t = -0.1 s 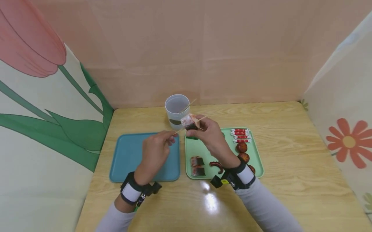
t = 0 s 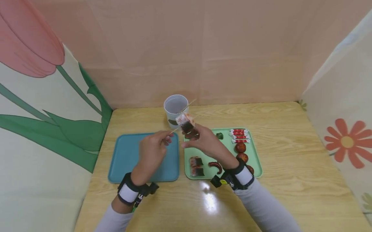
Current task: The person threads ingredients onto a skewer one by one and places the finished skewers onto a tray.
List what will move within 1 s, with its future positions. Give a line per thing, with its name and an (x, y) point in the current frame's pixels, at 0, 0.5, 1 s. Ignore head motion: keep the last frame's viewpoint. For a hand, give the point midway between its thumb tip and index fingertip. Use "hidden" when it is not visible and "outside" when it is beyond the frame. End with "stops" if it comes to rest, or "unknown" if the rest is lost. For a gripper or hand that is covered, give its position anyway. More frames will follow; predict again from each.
pink and dark fish piece: (185, 124) (175, 125) (175, 125)
right hand: (192, 137) (203, 161) (205, 158)

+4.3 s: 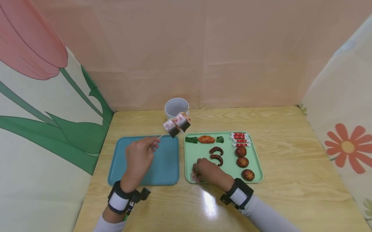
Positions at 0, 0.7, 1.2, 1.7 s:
pink and dark fish piece: hidden (199, 155) (219, 112) (219, 111)

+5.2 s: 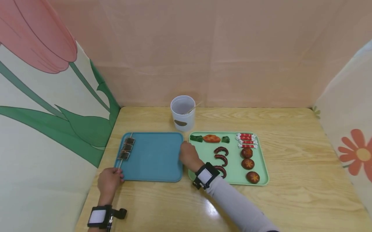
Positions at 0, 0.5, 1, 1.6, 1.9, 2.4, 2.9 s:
left hand: (130, 172) (127, 174) (127, 174) (128, 165) (140, 151) (172, 120) (189, 112)
right hand: (193, 152) (192, 152) (192, 152) (192, 152) (193, 152) (197, 115) (193, 114)

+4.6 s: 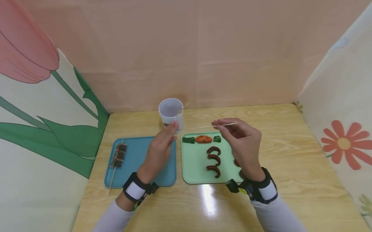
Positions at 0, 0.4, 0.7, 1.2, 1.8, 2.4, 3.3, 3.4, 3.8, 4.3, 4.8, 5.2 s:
wooden skewer: hidden (204, 133) (193, 132) (179, 133) (174, 135) (174, 135) (180, 139) (180, 139) (180, 140) (178, 142) stops
green pepper piece: (188, 140) (188, 140) (188, 140) (188, 140) (186, 139) (191, 131) (201, 119) (203, 119) (202, 120) (200, 121) stops

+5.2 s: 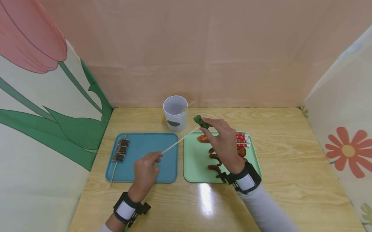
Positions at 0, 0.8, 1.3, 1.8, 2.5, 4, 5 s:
wooden skewer: (180, 140) (181, 141) (181, 140) (181, 140) (183, 140) (172, 138) (173, 139)
green pepper piece: (201, 122) (199, 122) (198, 121) (199, 123) (204, 122) (171, 137) (173, 137)
orange chicken wing: (203, 139) (203, 139) (203, 139) (203, 139) (203, 139) (204, 137) (205, 131)
left hand: (166, 157) (171, 158) (172, 156) (170, 155) (176, 153) (164, 157) (167, 157)
right hand: (211, 125) (208, 124) (209, 121) (208, 122) (212, 122) (214, 139) (212, 131)

